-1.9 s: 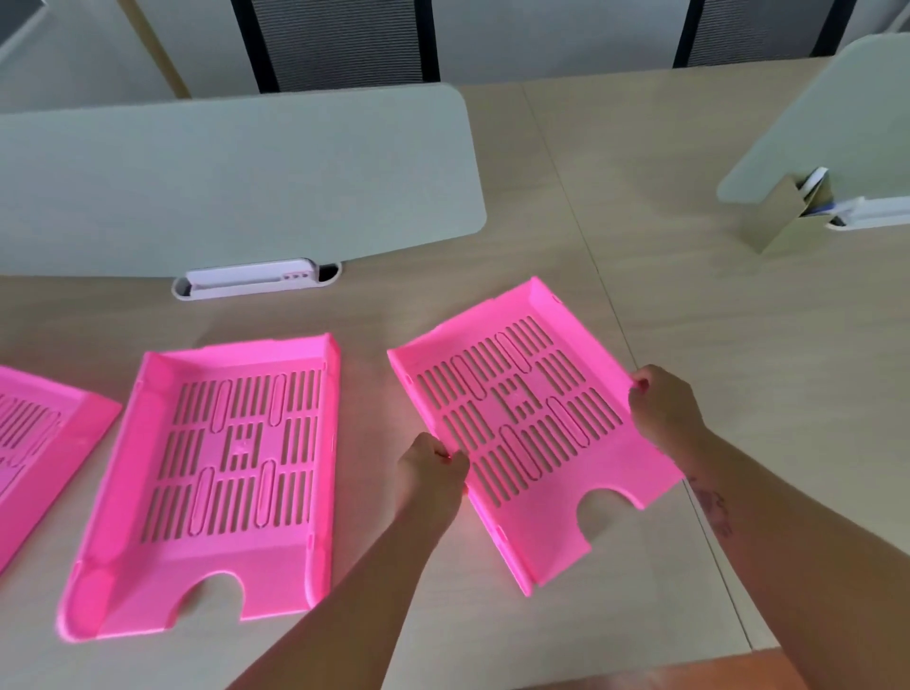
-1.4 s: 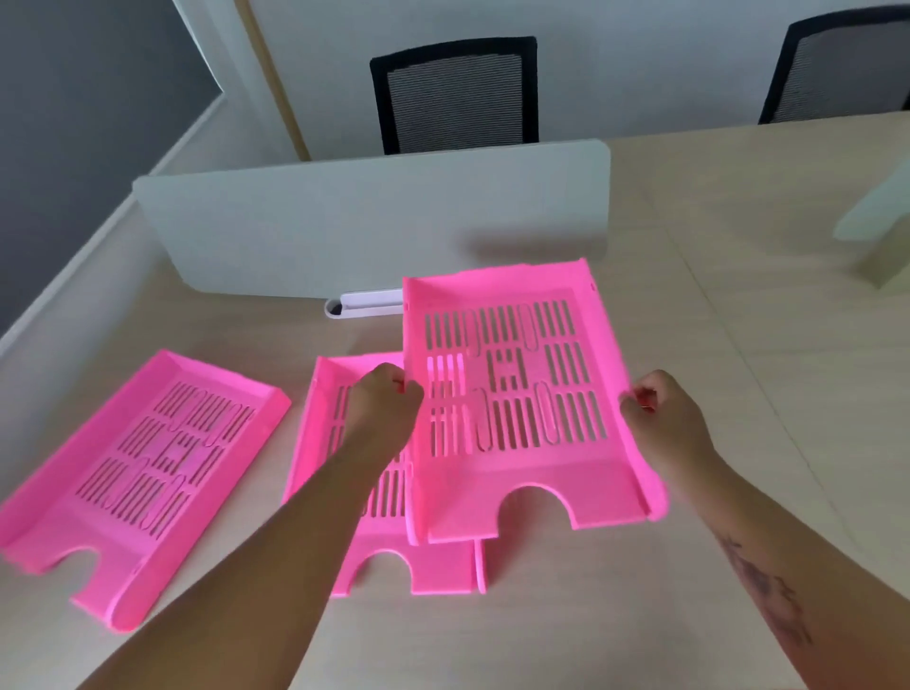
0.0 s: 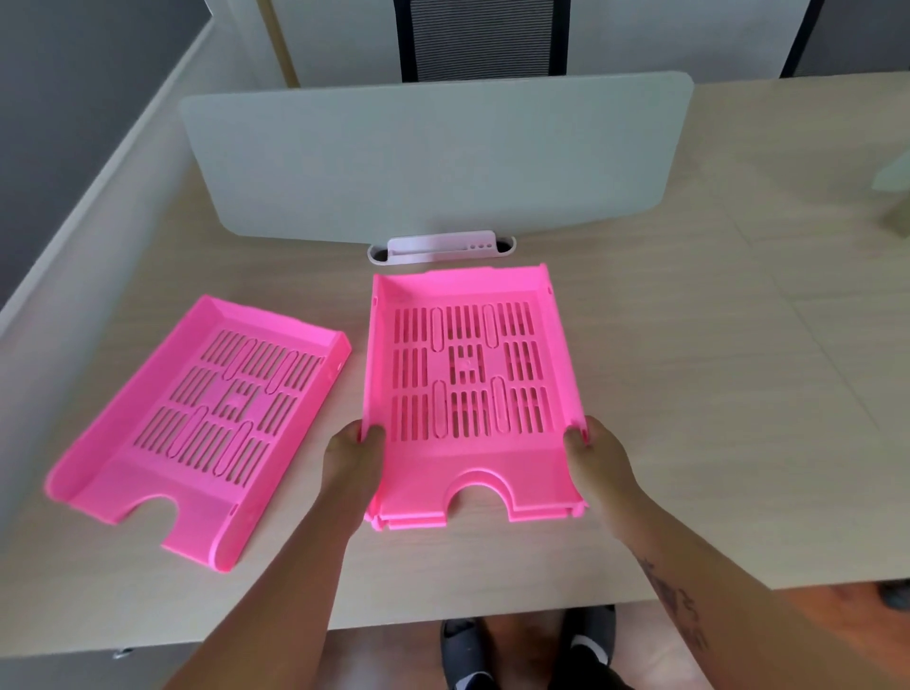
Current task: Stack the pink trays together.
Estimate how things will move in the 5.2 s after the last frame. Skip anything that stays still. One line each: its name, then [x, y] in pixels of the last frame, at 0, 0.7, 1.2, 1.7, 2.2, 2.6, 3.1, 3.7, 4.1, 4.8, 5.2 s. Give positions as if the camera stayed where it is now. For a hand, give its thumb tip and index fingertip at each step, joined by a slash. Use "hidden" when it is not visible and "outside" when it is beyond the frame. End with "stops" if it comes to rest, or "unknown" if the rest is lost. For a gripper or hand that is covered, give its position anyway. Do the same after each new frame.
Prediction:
pink plastic paper tray: [220, 420] [220, 420] [220, 420] [220, 420] [262, 408] [271, 415] [280, 302] [461, 337] [460, 344] [465, 339] [466, 334]
left hand: [372, 434]/[391, 436] [380, 452]/[398, 451] [386, 487]/[403, 479] [378, 444]/[344, 441] [98, 451]/[86, 429] [63, 466]/[82, 459] [45, 379]/[55, 374] [358, 408]/[366, 412] [385, 448]/[380, 433] [373, 460]/[389, 452] [377, 459]/[384, 442]
right hand: [573, 426]/[562, 436] [573, 446]/[569, 425] [570, 448]/[564, 429] [548, 398]/[575, 364] [251, 451]/[269, 422] [270, 470]/[262, 471] [329, 333]/[330, 342] [599, 361]/[580, 355] [579, 398]/[591, 366] [583, 417]/[575, 400] [581, 420]/[575, 401]

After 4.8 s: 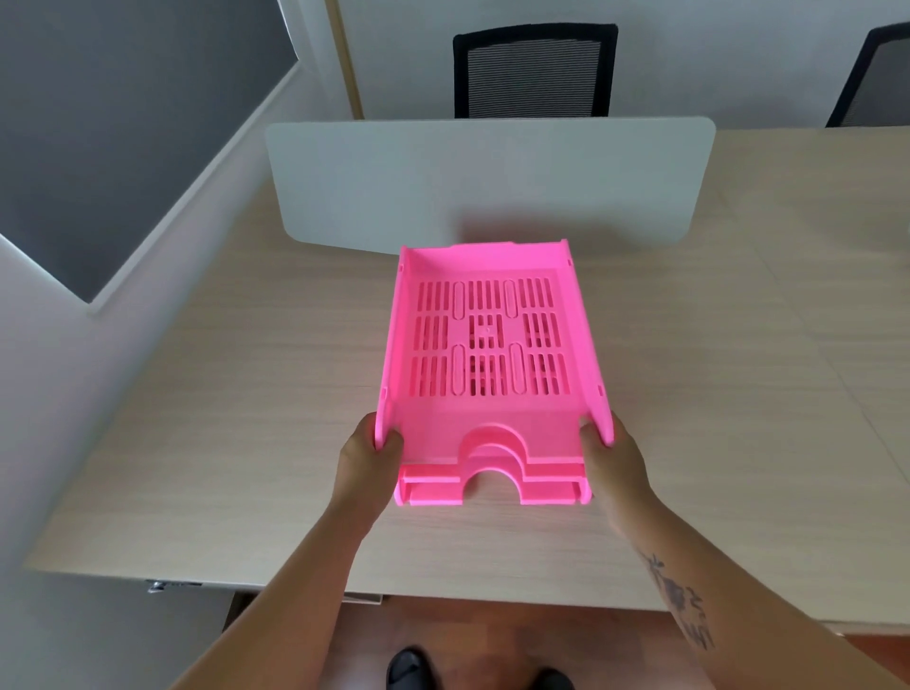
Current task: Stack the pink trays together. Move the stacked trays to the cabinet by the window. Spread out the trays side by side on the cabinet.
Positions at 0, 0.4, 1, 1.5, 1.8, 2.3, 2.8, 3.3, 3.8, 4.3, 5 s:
pink plastic paper tray: [489, 384] [489, 384] [489, 381] [486, 361] [474, 359] [311, 458] hidden hidden hidden hidden hidden
pink plastic paper tray: [489, 414] [489, 414] [490, 413] [487, 399] [477, 398] [342, 496] hidden hidden hidden hidden hidden
pink plastic paper tray: [488, 350] [489, 347] [489, 346] [485, 322] [474, 318] [267, 395] hidden hidden hidden hidden hidden
left hand: [389, 436]/[404, 432] [393, 436]/[401, 423] [401, 437]/[409, 429] [387, 389]/[403, 391] [372, 386]/[397, 395] [87, 662]/[179, 596] unknown
right hand: [585, 421]/[580, 406] [583, 424]/[581, 408] [570, 434]/[569, 429] [570, 393]/[566, 393] [572, 381]/[560, 384] [473, 422]/[436, 406] unknown

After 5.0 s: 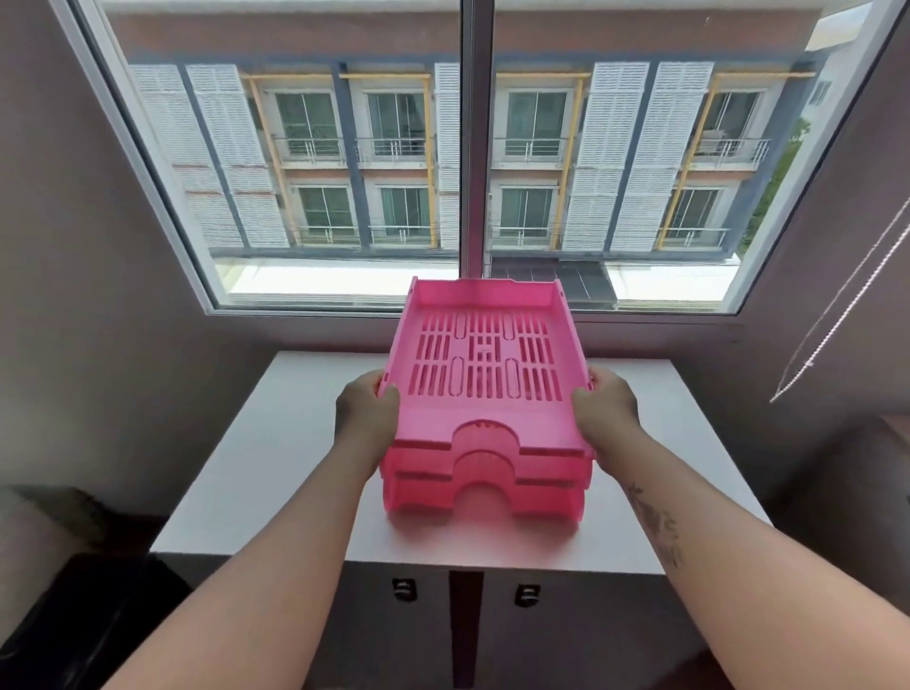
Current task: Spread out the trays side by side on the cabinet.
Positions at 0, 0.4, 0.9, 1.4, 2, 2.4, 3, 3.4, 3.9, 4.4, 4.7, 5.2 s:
pink plastic paper tray: [485, 401] [485, 401] [485, 401] [485, 401] [485, 401] [490, 396] [694, 392] [669, 433] [658, 429] [650, 418] [649, 418] [642, 419]
pink plastic paper tray: [485, 434] [485, 434] [485, 434] [485, 434] [485, 434] [485, 434] [485, 434] [485, 434] [485, 434] [487, 415] stops
pink plastic paper tray: [485, 364] [413, 349] [256, 393] [320, 424] [328, 417] stops
left hand: [385, 389]/[402, 394] [296, 376]/[318, 363] [111, 420]/[126, 405] [204, 448]/[214, 435] [329, 359]/[316, 338] [405, 406]/[400, 423] [606, 398]/[606, 416] [524, 465]/[503, 446] [517, 483]/[497, 460] [513, 468]/[494, 440] [516, 467]/[495, 439] [371, 458]/[366, 442]
right hand: [588, 396]/[562, 383] [519, 381]/[502, 357] [334, 407]/[327, 410] [466, 392]/[471, 387] [525, 363]/[531, 357] [587, 412]/[591, 403] [835, 425]/[808, 406] [802, 450]/[781, 440] [700, 454]/[706, 423] [627, 468]/[621, 437] [625, 462]/[622, 436] [486, 459]/[489, 426]

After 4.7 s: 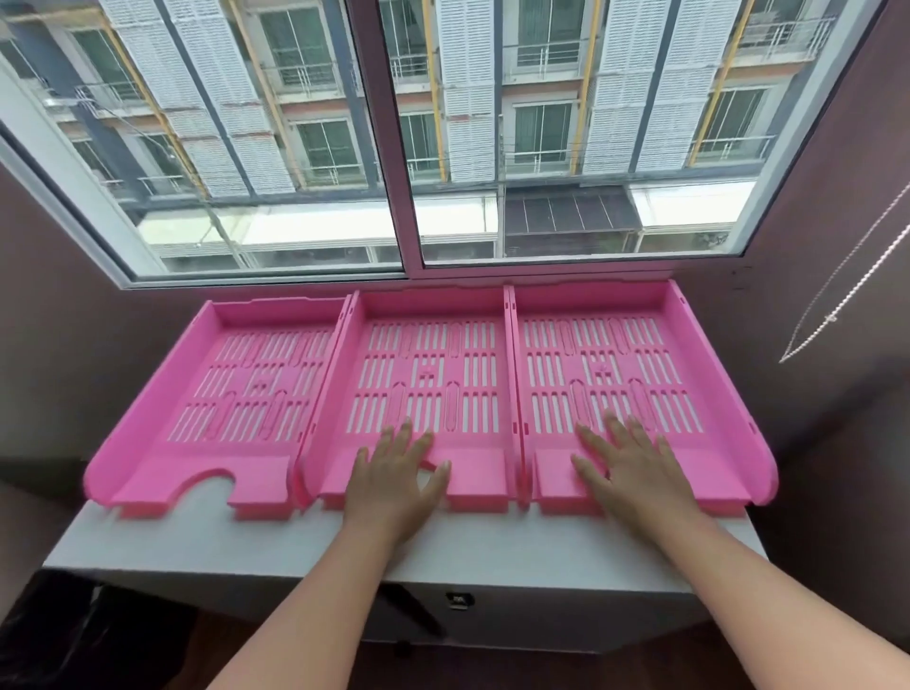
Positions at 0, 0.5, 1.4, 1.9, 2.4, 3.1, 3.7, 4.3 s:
pink plastic paper tray: [614, 394] [607, 394] [607, 394] [607, 394] [595, 393] [591, 401] [578, 409] [578, 409]
pink plastic paper tray: [424, 396] [409, 396] [399, 394] [400, 397] [406, 397] [403, 400] stops
pink plastic paper tray: [245, 400] [240, 402] [231, 394] [210, 398] [217, 398] [216, 403] stops
left hand: [446, 461]/[429, 424] [274, 458]/[280, 434] [290, 462]/[297, 429] [309, 428]/[304, 394] [314, 432]/[300, 393] [306, 449]/[288, 413] [321, 520]/[294, 458] [316, 561]/[312, 512]
right hand: [575, 452]/[581, 416] [406, 455]/[418, 411] [368, 492]/[395, 433] [448, 439]/[469, 378] [510, 444]/[534, 406] [505, 447]/[526, 412] [486, 497]/[516, 440] [471, 562]/[490, 513]

